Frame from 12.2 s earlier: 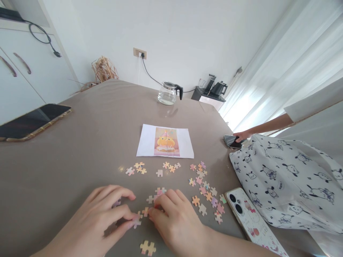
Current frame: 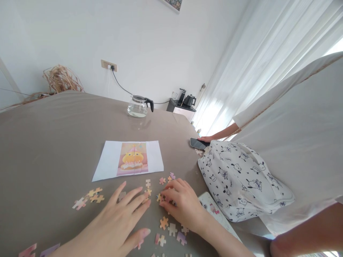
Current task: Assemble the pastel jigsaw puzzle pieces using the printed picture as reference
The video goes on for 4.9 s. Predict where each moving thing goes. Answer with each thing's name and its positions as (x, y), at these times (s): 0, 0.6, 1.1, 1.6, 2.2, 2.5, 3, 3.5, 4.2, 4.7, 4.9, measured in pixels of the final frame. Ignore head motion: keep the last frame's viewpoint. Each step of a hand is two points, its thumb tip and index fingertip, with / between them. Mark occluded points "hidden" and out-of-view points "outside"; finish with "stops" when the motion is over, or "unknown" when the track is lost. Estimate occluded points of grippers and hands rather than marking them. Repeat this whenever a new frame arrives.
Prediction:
orange-yellow puzzle piece: hidden (150, 202) (150, 202) (151, 203) (151, 204) (151, 207) stops
pale yellow puzzle piece: (160, 198) (155, 197) (157, 198) (158, 200) (156, 203) (156, 204) (159, 198) (159, 198) (152, 200) stops
left hand: (150, 228)/(153, 206) (151, 233)/(156, 208) outside/(155, 207) outside/(156, 207) outside/(155, 208) (152, 251)/(154, 206) (149, 245)/(150, 205) (148, 256)/(154, 209) outside/(154, 209) (149, 248)/(151, 207) (147, 248)/(152, 206)
right hand: (163, 201)/(162, 196) (160, 198)/(157, 198) (162, 197)/(157, 199) (160, 200)/(160, 199) (158, 204)/(159, 203) (158, 205)/(159, 203) (162, 197)/(162, 199) (161, 199)/(160, 199) (152, 210)/(155, 202) (154, 206)/(158, 206) (155, 205)/(157, 206)

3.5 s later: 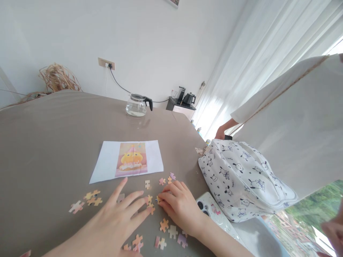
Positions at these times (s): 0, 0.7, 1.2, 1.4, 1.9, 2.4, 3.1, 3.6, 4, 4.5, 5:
yellow puzzle piece: (95, 201) (95, 201) (95, 201) (95, 201) (95, 201) (95, 201) (96, 201) (97, 201) (98, 208) (135, 215) (135, 213)
orange-yellow puzzle piece: (151, 210) (151, 211) (152, 209) (151, 209) (152, 209) (150, 211) (154, 207) (155, 206) (155, 206) (152, 216) (137, 221)
pale yellow puzzle piece: (159, 199) (151, 201) (149, 199) stops
left hand: outside/(153, 210) outside/(153, 211) (149, 251)/(150, 208) (147, 251)/(151, 207) outside/(152, 208) outside/(151, 204) (139, 212)/(138, 189) (93, 198)/(97, 203) (94, 207)/(92, 210) (136, 210)/(138, 209) (134, 213)/(138, 206)
right hand: (161, 200)/(160, 200) (152, 211)/(155, 203) (154, 208)/(157, 207) (155, 206)/(157, 207) (156, 205)/(157, 209) (152, 212)/(154, 206) (156, 209)/(156, 206) (161, 208)/(159, 207) (161, 207)/(159, 207) (156, 220)/(154, 216) (145, 223)/(135, 224)

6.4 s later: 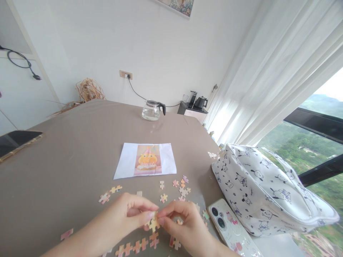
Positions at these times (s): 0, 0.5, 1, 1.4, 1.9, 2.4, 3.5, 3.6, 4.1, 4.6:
yellow puzzle piece: (153, 216) (153, 211) (153, 212) (153, 213) (155, 207) (134, 199) (128, 188) (128, 189) (127, 197) (106, 202)
orange-yellow puzzle piece: (154, 224) (157, 216) (156, 217) (156, 219) (160, 211) (140, 202) (133, 190) (133, 190) (132, 198) (155, 186)
left hand: (153, 214)/(156, 214) (154, 214)/(154, 208) (154, 211)/(153, 207) (155, 210)/(153, 210) (149, 203)/(148, 199) (136, 197)/(129, 203) (129, 184)/(122, 197) (131, 185)/(121, 199) (127, 194)/(114, 210) (105, 197)/(93, 213)
right hand: (158, 220)/(155, 221) (158, 213)/(159, 214) (154, 220)/(160, 215) (154, 221)/(160, 217) (160, 208)/(163, 210) (152, 205)/(153, 202) (138, 190)/(139, 201) (136, 192)/(136, 201) (136, 199)/(137, 209) (159, 186)/(161, 193)

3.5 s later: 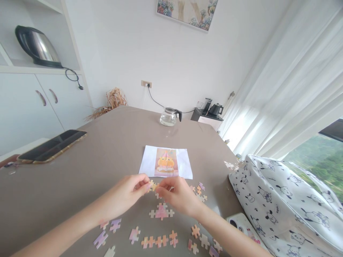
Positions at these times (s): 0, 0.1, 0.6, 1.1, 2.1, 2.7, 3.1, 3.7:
yellow puzzle piece: (151, 186) (152, 187) (150, 194) (133, 196) (144, 204) (139, 205) stops
orange-yellow puzzle piece: (155, 188) (155, 189) (155, 195) (173, 188) (168, 189) stops
orange puzzle piece: hidden hidden hidden hidden (191, 209) (190, 207) (150, 207) (143, 206)
left hand: (153, 182)/(146, 193) (154, 183)/(145, 195) (150, 191)/(139, 204) (132, 191)/(122, 204) (135, 206)/(143, 211) (117, 218)/(140, 212) (119, 215)/(141, 211) (119, 216)/(140, 211)
right hand: (159, 189)/(160, 199) (158, 190)/(158, 199) (158, 197)/(158, 206) (177, 188)/(179, 195) (197, 212)/(195, 212) (198, 208)/(195, 211) (156, 207)/(156, 205) (147, 207)/(149, 207)

